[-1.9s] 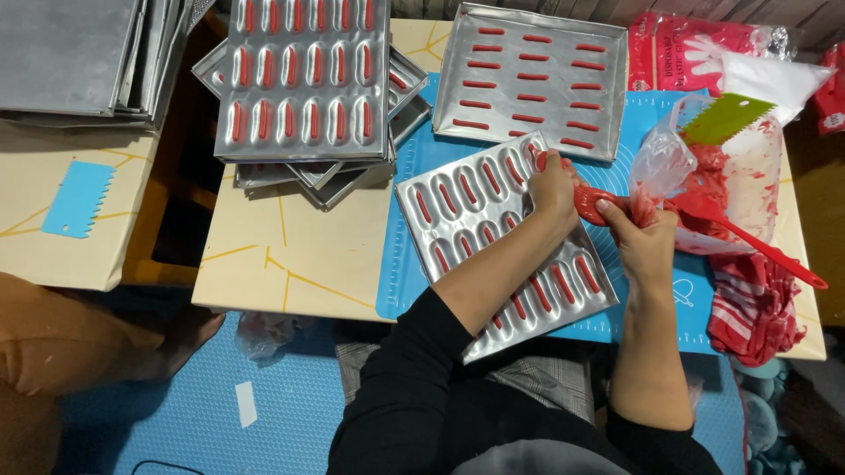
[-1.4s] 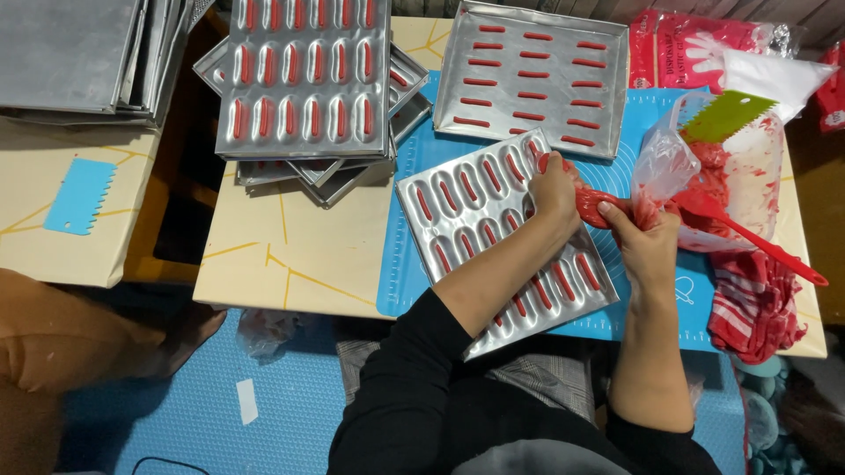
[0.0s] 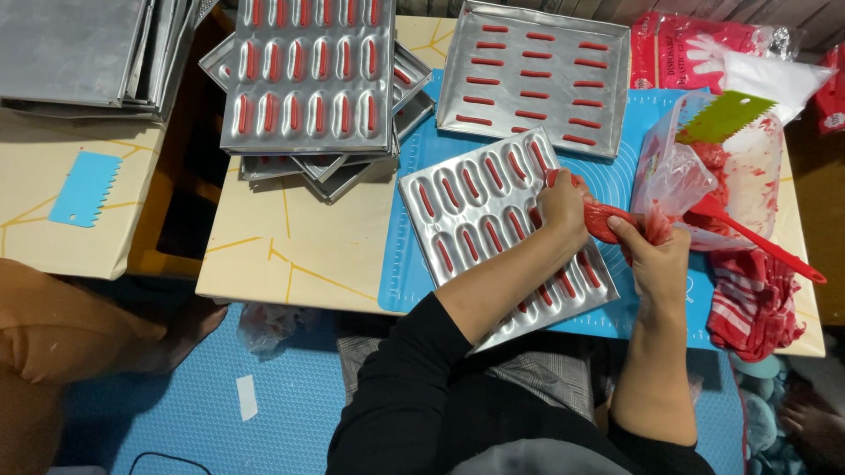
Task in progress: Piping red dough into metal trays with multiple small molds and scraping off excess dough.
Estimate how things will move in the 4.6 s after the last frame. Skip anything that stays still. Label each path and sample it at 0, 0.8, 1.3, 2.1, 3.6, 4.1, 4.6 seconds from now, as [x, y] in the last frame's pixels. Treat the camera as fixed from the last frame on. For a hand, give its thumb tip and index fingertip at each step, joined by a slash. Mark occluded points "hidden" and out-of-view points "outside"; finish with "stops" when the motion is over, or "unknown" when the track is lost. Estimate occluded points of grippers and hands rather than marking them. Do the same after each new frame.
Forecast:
metal mold tray with red dough strips: [508, 240] [508, 240] [508, 240] [511, 242] [521, 255] stops
piping bag of red dough: [610, 222] [726, 234] [827, 171] [786, 127] [771, 133] stops
red spatula: [746, 235] [746, 235] [746, 235] [746, 235] [711, 214] [683, 212] [688, 210]
left hand: [565, 171]/[579, 182] [592, 240]/[610, 243] [398, 247]/[404, 233] [413, 220]/[427, 215] [433, 215]/[444, 207] stops
right hand: [610, 218]/[618, 230] [743, 241]/[753, 236] outside [841, 113]/[831, 114] [796, 218]/[792, 215] [753, 211]/[758, 204] [763, 215]/[765, 211]

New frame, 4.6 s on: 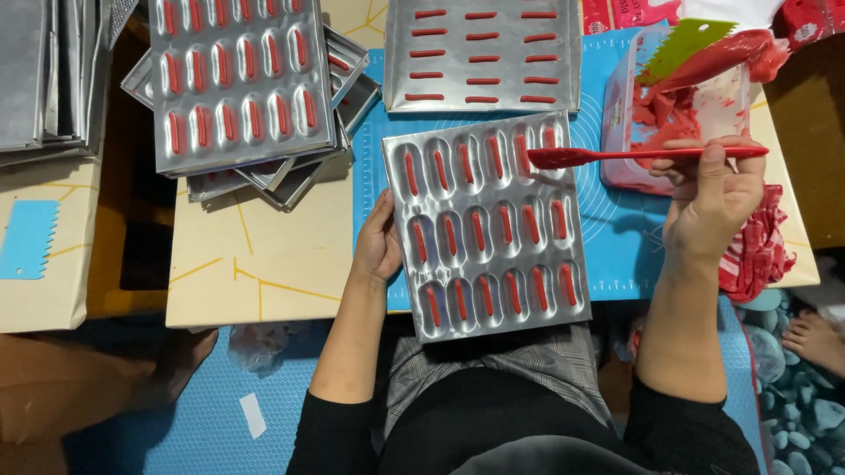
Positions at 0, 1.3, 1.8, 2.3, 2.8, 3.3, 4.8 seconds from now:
red spatula: [647, 154] [633, 165] [632, 165] [763, 141] [651, 162] stops
right hand: [721, 147]/[723, 143] [692, 160]/[709, 153] [692, 158]/[705, 158] outside [725, 156]/[734, 154] [721, 154]/[729, 151] [725, 160]/[734, 154]

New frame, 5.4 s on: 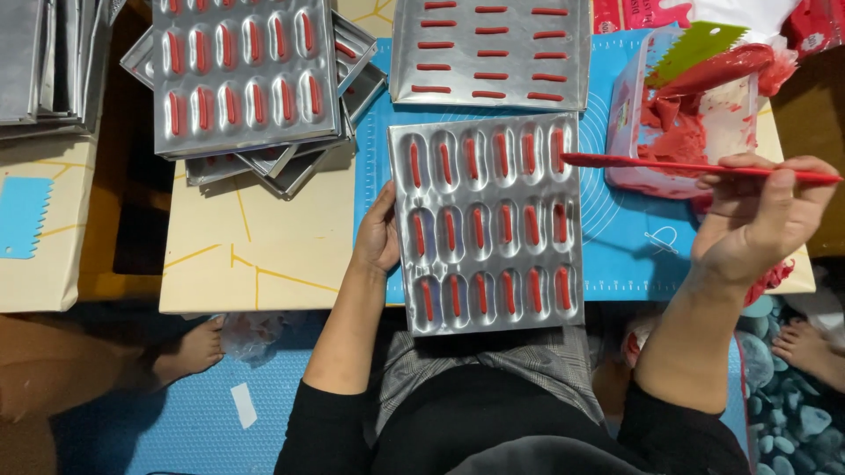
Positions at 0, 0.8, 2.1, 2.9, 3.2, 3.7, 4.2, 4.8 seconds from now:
red spatula: [697, 168] [695, 199] [688, 176] [772, 150] [765, 157] [750, 177] [759, 193] [554, 224]
right hand: [787, 172]/[795, 165] [764, 174]/[782, 165] [755, 147]/[779, 138] outside outside [818, 187]/[819, 177] outside [630, 233]/[618, 224]

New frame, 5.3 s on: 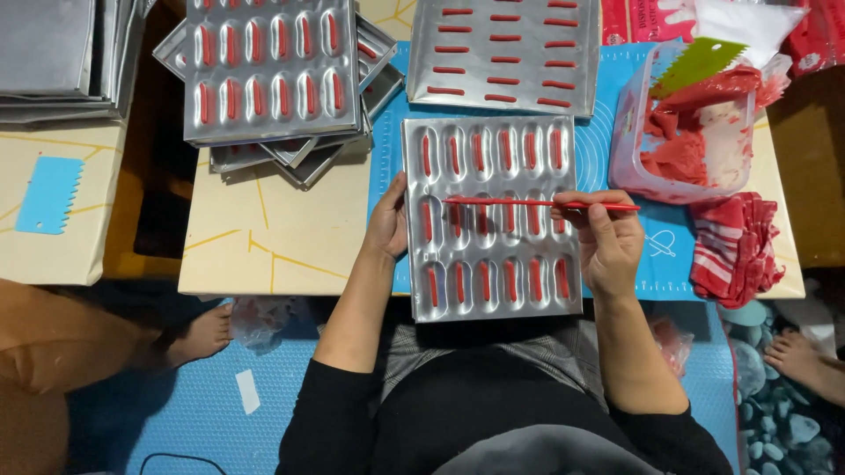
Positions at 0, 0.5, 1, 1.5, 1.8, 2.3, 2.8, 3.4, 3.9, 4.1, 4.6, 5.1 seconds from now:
metal mold tray with red dough strips: [491, 216] [492, 221] [486, 222] [486, 215] [494, 188] [499, 54] [507, 42] [516, 40] [505, 44] [503, 44] [510, 34] [510, 34]
red spatula: [541, 203] [559, 185] [677, 117] [758, 101] [797, 136] [779, 150] [774, 152] [768, 146] [767, 146] [766, 145] [764, 116] [778, 105]
clear plastic tub of red dough: [683, 128] [683, 128] [683, 128] [683, 128] [683, 128] [683, 128] [683, 128] [683, 128] [683, 128] [683, 128] [699, 111] [715, 109]
left hand: [401, 177]/[409, 175] [402, 177]/[409, 175] [401, 177]/[414, 171] [403, 172]/[414, 161] [402, 153]/[419, 145] [398, 15]/[416, 10] [415, 1]/outside outside outside outside [662, 114]/[629, 105] [692, 113]/[667, 58]
right hand: [600, 205]/[590, 202] [628, 183]/[615, 180] [771, 122]/[752, 113] outside/[839, 108] outside outside [844, 185]/[838, 172] [837, 180]/[829, 168] [834, 177]/[827, 166] [836, 176]/[828, 164] outside/[815, 113] outside/[817, 99]

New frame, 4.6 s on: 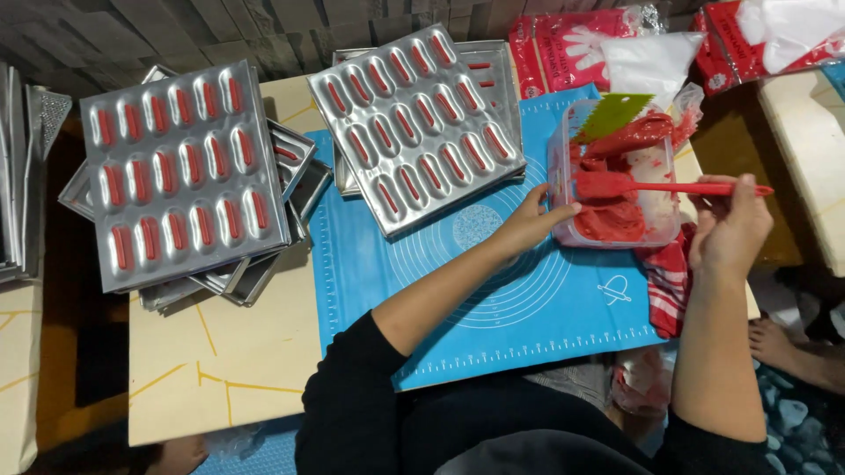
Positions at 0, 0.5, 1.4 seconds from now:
red spatula: [673, 187] [683, 182] [539, 339]
clear plastic tub of red dough: [615, 174] [631, 169] [502, 328]
left hand: [575, 207]/[547, 185] [606, 194]/[571, 140] [473, 370]/[413, 309]
right hand: [755, 180]/[719, 182] [746, 176]/[717, 175] [588, 331]/[564, 325]

